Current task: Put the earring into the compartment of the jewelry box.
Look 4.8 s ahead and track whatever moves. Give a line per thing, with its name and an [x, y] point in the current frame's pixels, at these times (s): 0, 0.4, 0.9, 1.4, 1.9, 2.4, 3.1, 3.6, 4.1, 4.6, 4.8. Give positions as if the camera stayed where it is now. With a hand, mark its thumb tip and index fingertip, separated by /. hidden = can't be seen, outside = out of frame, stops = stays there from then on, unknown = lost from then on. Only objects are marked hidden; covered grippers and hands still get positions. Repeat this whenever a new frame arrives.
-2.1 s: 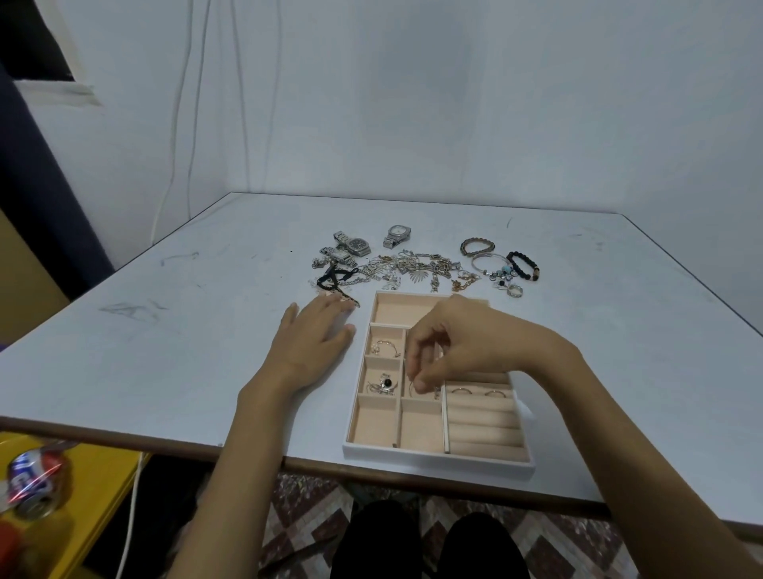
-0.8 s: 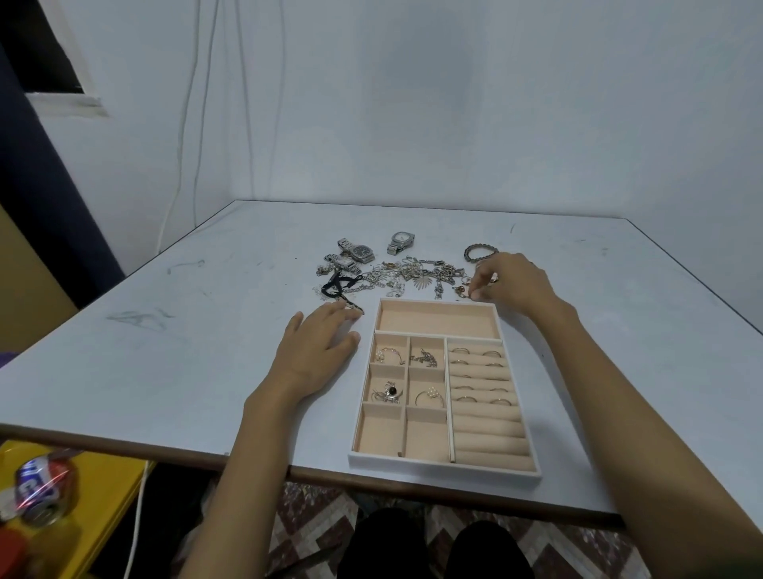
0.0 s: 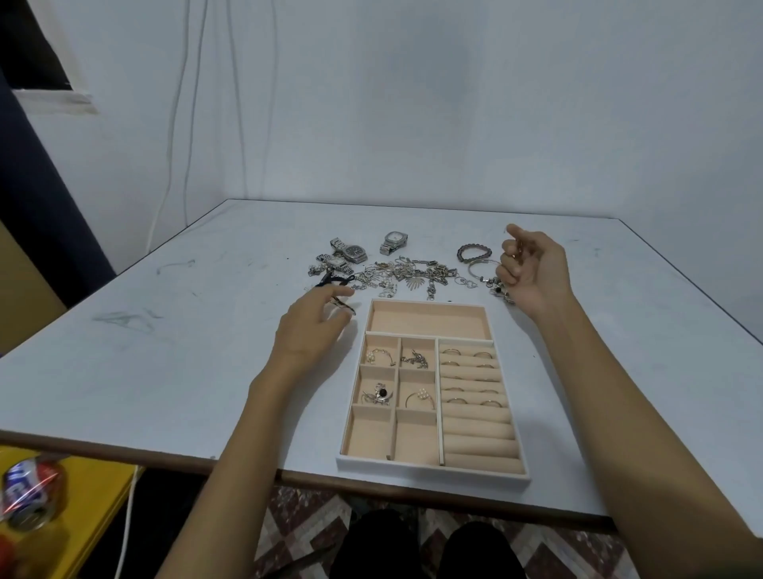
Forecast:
gold link chain jewelry: [513, 255] hidden hidden hidden hidden hidden [446, 339] [408, 443] [412, 436] [413, 443] [416, 443]
silver heart earring: hidden hidden hidden hidden [381, 333] [374, 432] stops
left hand: [348, 309]/[358, 292] [435, 271]/[443, 266] [458, 273]/[459, 266] [416, 266]/[415, 265] [376, 338]/[374, 334] [380, 430]/[374, 426] [331, 353]/[346, 320] [344, 353]/[348, 325] stops
right hand: [515, 235]/[511, 235] [466, 279]/[469, 280] [464, 262]/[467, 277] [474, 282]/[465, 275] [475, 271]/[477, 261] [466, 278]/[470, 271] [424, 336]/[418, 317] [409, 429]/[394, 423] [412, 420]/[398, 410] [412, 420]/[400, 409] [417, 422]/[400, 416]

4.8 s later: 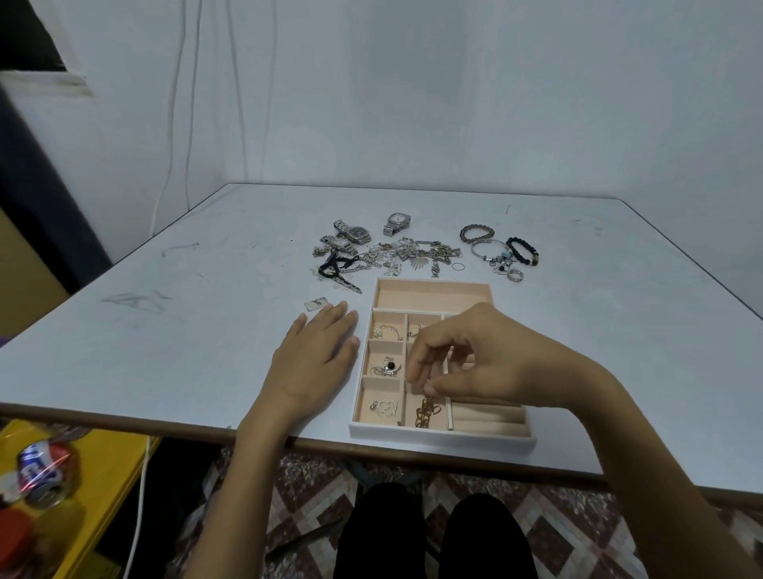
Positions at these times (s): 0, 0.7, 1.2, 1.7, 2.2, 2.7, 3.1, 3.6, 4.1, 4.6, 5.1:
thin dangling hoop earring: hidden hidden hidden hidden hidden [440, 270] [421, 250] [397, 264] [390, 263] stops
thin silver hoop: [458, 266] [458, 266] [458, 266] [458, 266] [458, 266] [458, 266] [458, 266] [458, 266] [458, 266] [457, 270] [457, 251]
left hand: [353, 330]/[355, 301] [356, 330]/[356, 303] [355, 330]/[355, 303] [355, 330]/[356, 304] [356, 334]/[356, 305] [356, 334]/[359, 307] [382, 257]/[385, 254] [400, 248]/[402, 248] [384, 245]/[387, 245] stops
right hand: [427, 389]/[411, 384] [425, 413]/[407, 407] [464, 266]/[454, 261] [453, 267]/[458, 261] [432, 270]/[451, 277] [445, 270]/[449, 273] [420, 243]/[423, 247] [452, 237]/[446, 234] [455, 270]/[455, 265] [456, 270]/[467, 272] [453, 247]/[464, 241]

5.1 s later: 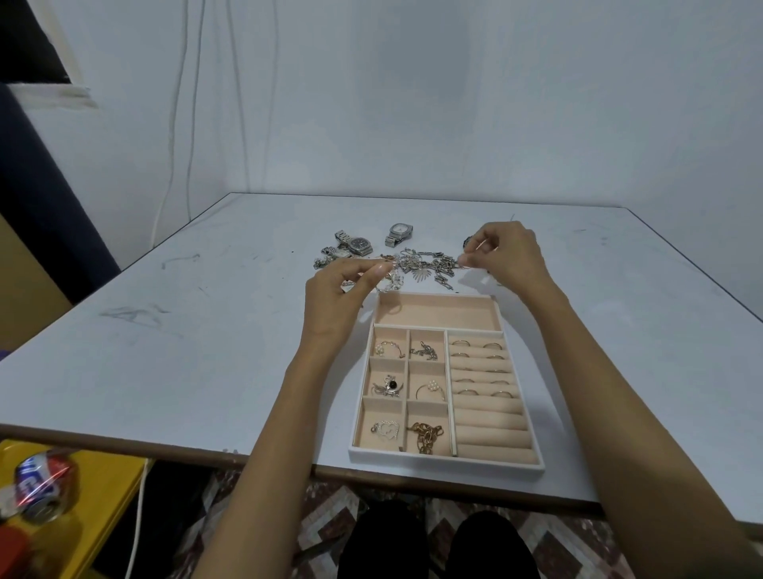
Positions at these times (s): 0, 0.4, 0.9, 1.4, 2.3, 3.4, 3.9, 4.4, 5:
thin dangling hoop earring: [389, 282] [397, 318] [395, 348] [388, 349] stops
thin silver hoop: [460, 265] [446, 283] [445, 288] [438, 300] [426, 352] hidden hidden hidden hidden
thick gold hoop earring: hidden hidden hidden hidden [529, 289] [530, 286] [558, 272] [560, 275] [565, 272]
left hand: [385, 264]/[390, 261] [401, 302]/[404, 303] [405, 331]/[396, 344] [394, 316]/[395, 325] [357, 329]/[351, 299] [358, 328]/[352, 300] [359, 329]/[352, 301] [442, 254]/[451, 244] [502, 279]/[509, 278]
right hand: [457, 260]/[467, 254] [441, 278]/[448, 273] [439, 284]/[446, 279] [430, 296]/[436, 289] [420, 350]/[418, 343] [532, 285]/[528, 275] [558, 261]/[551, 267] [562, 267]/[552, 265] [534, 290]/[554, 269]

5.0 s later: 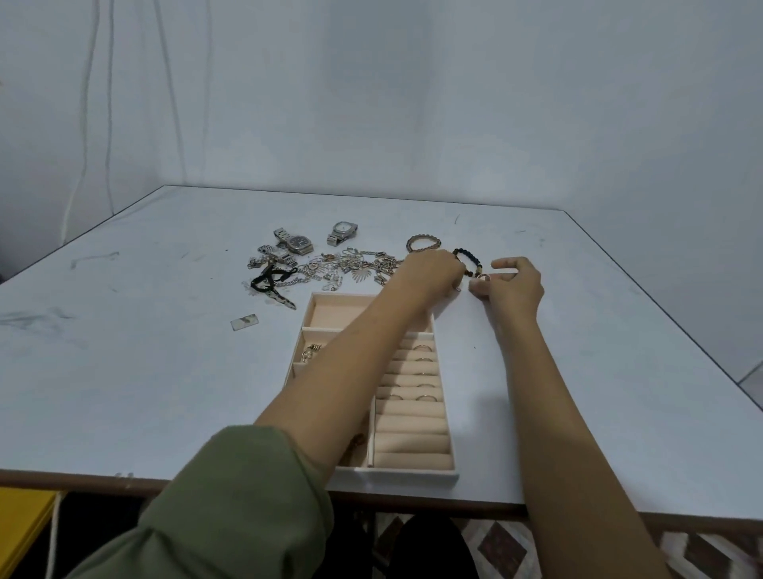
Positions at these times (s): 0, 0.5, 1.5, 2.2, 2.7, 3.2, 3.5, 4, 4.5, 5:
thick gold hoop earring: [496, 272] [494, 272] [469, 264] [414, 273] [410, 275] [398, 279] [379, 296] [349, 386] stops
black stone flower earring: hidden hidden [331, 236] [323, 359] [323, 349] [314, 393] [301, 397] stops
left hand: [439, 279]/[447, 278] [441, 277]/[448, 276] [331, 221]/[338, 215] [317, 357]/[322, 349] [322, 343]/[327, 330] [320, 393]/[324, 380] [296, 339]/[309, 334] [279, 347]/[288, 316] stops
right hand: [470, 290]/[489, 269] [466, 289]/[481, 271] [454, 280]/[463, 261] [402, 290]/[404, 269] [401, 291]/[403, 271] [389, 289]/[393, 277] [376, 299]/[378, 287] [339, 387]/[337, 373] [345, 319]/[340, 320] [474, 266]/[458, 256]

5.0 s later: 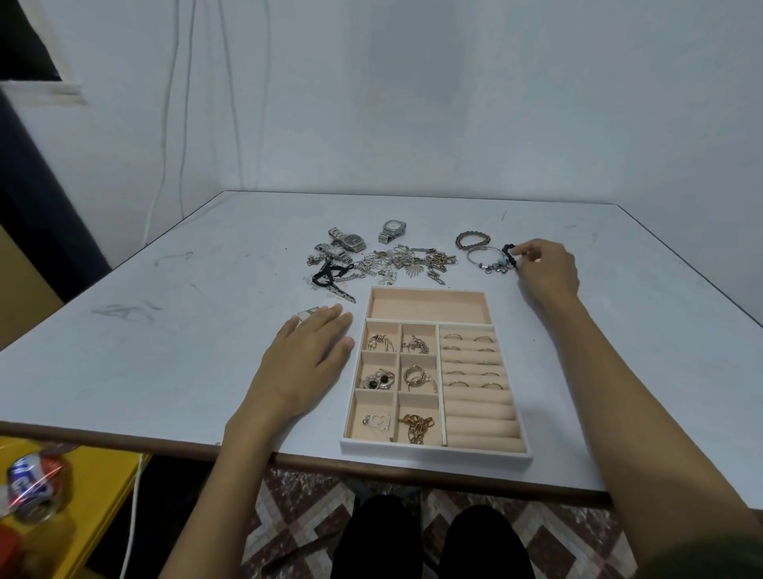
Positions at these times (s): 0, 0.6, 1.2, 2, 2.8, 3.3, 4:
silver openwork earring: [386, 277] [386, 277] [386, 277] [386, 277] [379, 251] [346, 297] [378, 410]
silver fan-shaped earring: [414, 270] [414, 270] [427, 268] [444, 266] [445, 266] [443, 267] [443, 252]
left hand: [347, 338]/[350, 308] [347, 337]/[351, 307] [347, 338]/[351, 310] [380, 262]/[383, 262] [377, 248]/[378, 244] [340, 297]/[347, 294] [383, 403]/[382, 404]
right hand: [528, 261]/[511, 251] [490, 259]/[482, 249] [422, 274]/[422, 273] [432, 279]/[437, 266] [444, 268]/[437, 258] [446, 267]/[440, 255] [444, 250]/[439, 240]

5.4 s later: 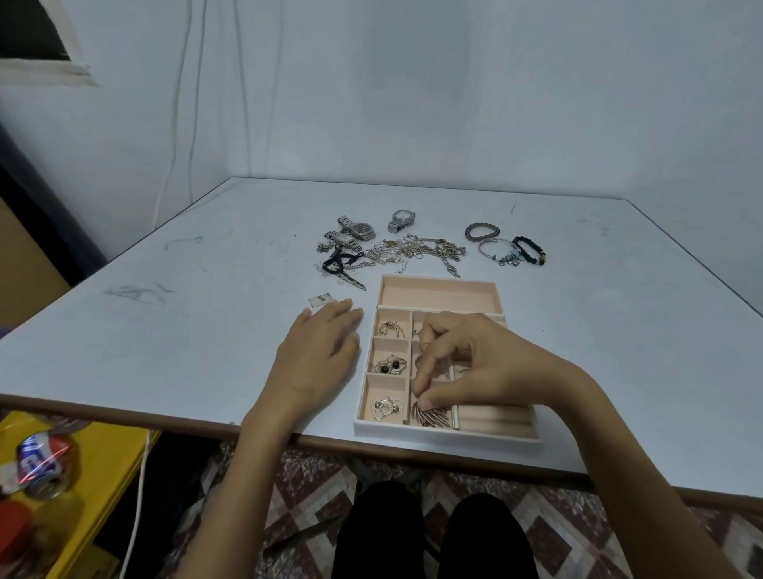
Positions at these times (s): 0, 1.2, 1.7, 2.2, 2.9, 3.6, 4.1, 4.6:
slender silver chain: hidden [425, 250] [425, 250] [425, 250] [421, 252] [423, 227] [437, 211] [466, 266]
left hand: [353, 325]/[361, 300] [375, 242]/[388, 237] [385, 236]/[395, 238] [379, 226]/[382, 224] [379, 227]/[382, 223] [381, 224]/[383, 219] [378, 224]/[382, 219] [381, 230]/[385, 225]
right hand: [415, 407]/[413, 391] [469, 259]/[465, 266] [472, 257]/[468, 264] [469, 257]/[466, 266] [425, 255]/[430, 255] [432, 212]/[432, 213] [446, 136]/[450, 138] [476, 252]/[462, 232]

